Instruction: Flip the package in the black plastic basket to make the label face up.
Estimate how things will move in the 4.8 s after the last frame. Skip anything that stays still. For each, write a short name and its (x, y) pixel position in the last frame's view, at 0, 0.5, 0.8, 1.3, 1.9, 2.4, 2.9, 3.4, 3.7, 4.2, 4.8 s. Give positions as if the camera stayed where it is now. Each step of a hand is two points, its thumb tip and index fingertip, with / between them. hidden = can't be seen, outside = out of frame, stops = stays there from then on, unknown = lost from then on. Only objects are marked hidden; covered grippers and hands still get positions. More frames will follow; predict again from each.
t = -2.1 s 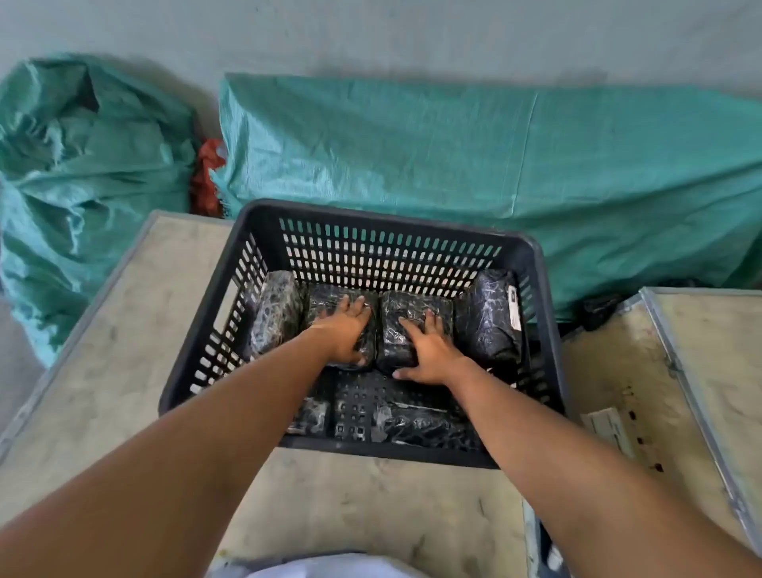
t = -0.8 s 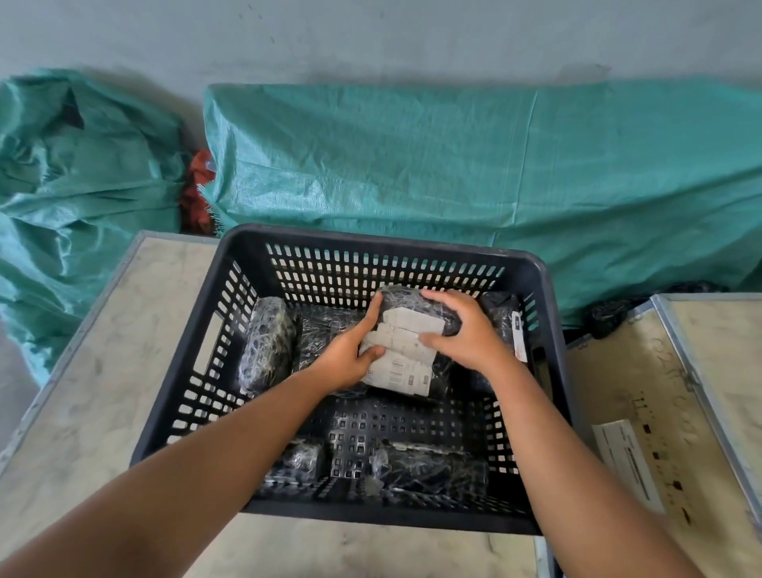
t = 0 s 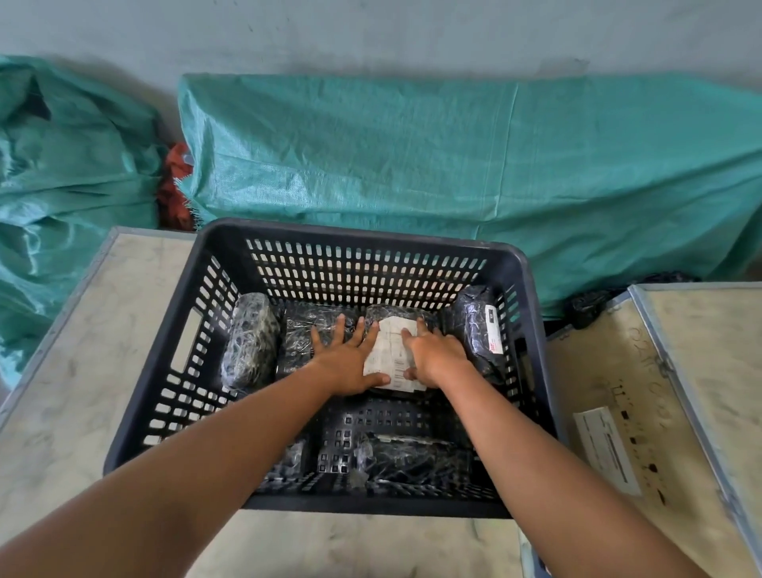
black package with red-printed white label: (479, 330) (474, 324) (442, 334) (459, 318) (418, 305) (399, 340) (396, 341) (396, 392) stops
black package with loose clear wrap and white label: (412, 462) (412, 462) (412, 462) (412, 462) (412, 462) (412, 462) (412, 462) (412, 462) (410, 448) (412, 421) (408, 377)
left hand: (388, 377)/(374, 321) (389, 382)/(371, 327) (389, 386)/(371, 327) (447, 404)/(428, 299) (390, 302)/(399, 259) (381, 337)/(379, 300) (378, 352)/(373, 304) (392, 386)/(401, 357) (384, 444)/(392, 410) (368, 413)/(399, 387) (385, 371)/(405, 315)
right hand: (404, 375)/(403, 327) (442, 339)/(463, 296) (419, 352)/(436, 304) (464, 310)/(488, 271) (441, 319)/(456, 265) (405, 365)/(426, 308) (406, 369)/(422, 314) (441, 449)/(417, 411) (431, 459)/(413, 444) (432, 424)/(411, 397) (447, 351)/(435, 341)

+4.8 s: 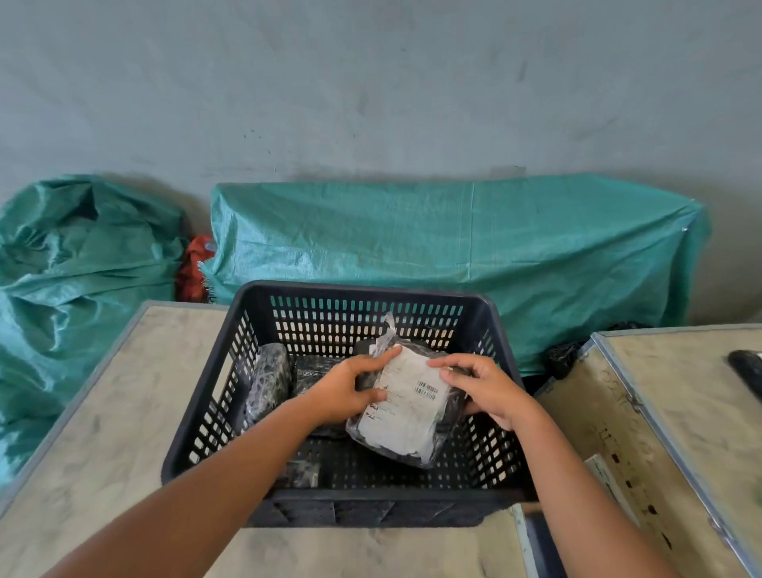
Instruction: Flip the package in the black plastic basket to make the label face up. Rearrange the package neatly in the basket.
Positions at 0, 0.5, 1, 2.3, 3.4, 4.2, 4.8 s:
black package with loose clear wrap and white label: (407, 402) (403, 364) stops
black wrapped package with folded white label: (314, 377) (314, 377) (314, 377) (315, 391) (309, 376) (329, 354) (304, 358)
left hand: (388, 393)/(401, 343) (386, 362)/(380, 327) (391, 383)/(377, 334) (225, 372)/(233, 341) (222, 376)/(236, 345) (309, 364)/(317, 306) (305, 387)/(293, 328)
right hand: (437, 373)/(427, 365) (407, 397)/(417, 345) (404, 392)/(413, 345) (331, 442)/(313, 381) (339, 361)/(320, 334) (372, 301)/(367, 284) (332, 383)/(344, 334)

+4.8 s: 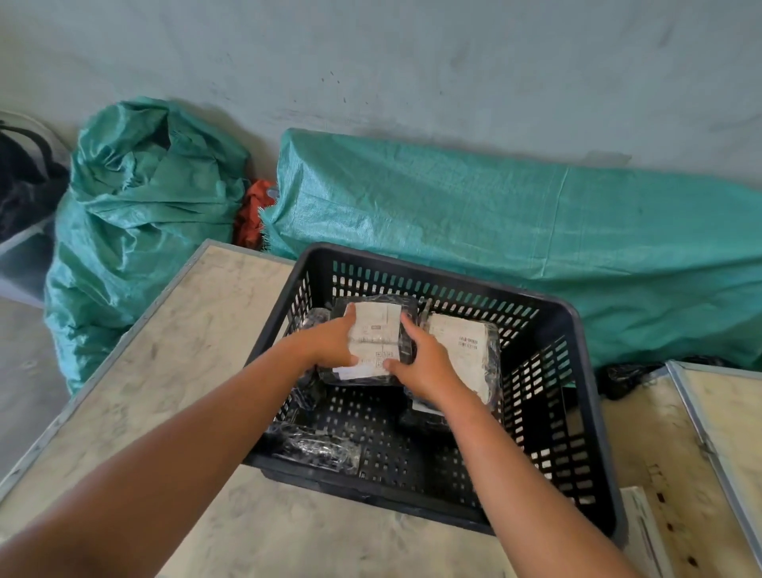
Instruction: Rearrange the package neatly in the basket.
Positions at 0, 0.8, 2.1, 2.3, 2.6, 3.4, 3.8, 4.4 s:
black wrapped package with folded white label: (370, 341) (367, 343) (370, 363) (365, 366) (356, 371) (354, 395) stops
black plastic-wrapped package with barcode label: (310, 331) (310, 331) (310, 331) (310, 331) (310, 331) (307, 359) (317, 355) (356, 364)
left hand: (357, 364)/(352, 299) (345, 371)/(349, 311) (345, 375)/(342, 338) (355, 372)/(352, 335) (322, 326)/(328, 302) (274, 342)/(286, 301) (291, 347)/(287, 301) (352, 352)/(339, 256)
right hand: (386, 365)/(404, 315) (379, 371)/(392, 326) (385, 401)/(391, 358) (375, 399)/(383, 364) (364, 360)/(360, 344) (314, 368)/(327, 334) (350, 342)/(342, 301) (430, 300)/(420, 260)

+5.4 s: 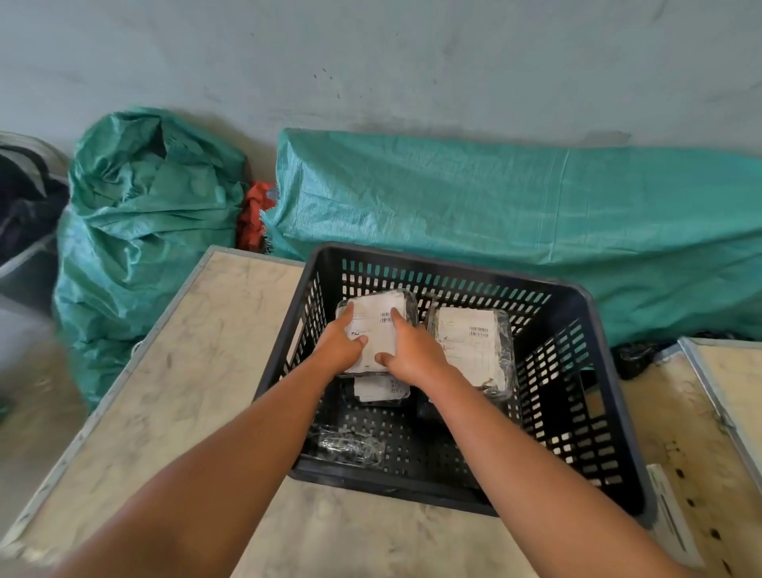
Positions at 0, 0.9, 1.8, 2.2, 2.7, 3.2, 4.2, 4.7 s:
black plastic-wrapped package with barcode label: (376, 333) (385, 350) (379, 364) stops
black plastic-wrapped package with barcode label: (346, 446) (346, 446) (344, 443) (350, 431) (382, 390) (390, 336) (381, 338) (388, 335)
left hand: (363, 338)/(348, 301) (362, 381)/(360, 325) (329, 447)/(349, 422) (331, 425)/(346, 405) (357, 374)/(371, 342) (374, 322)/(346, 248) (352, 324)/(357, 296) (383, 375)/(363, 306)
right hand: (373, 357)/(394, 306) (391, 368)/(412, 339) (400, 426)/(389, 404) (375, 452)/(372, 414) (407, 376)/(397, 367) (435, 300)/(425, 292) (395, 331)/(409, 307) (404, 343)/(420, 313)

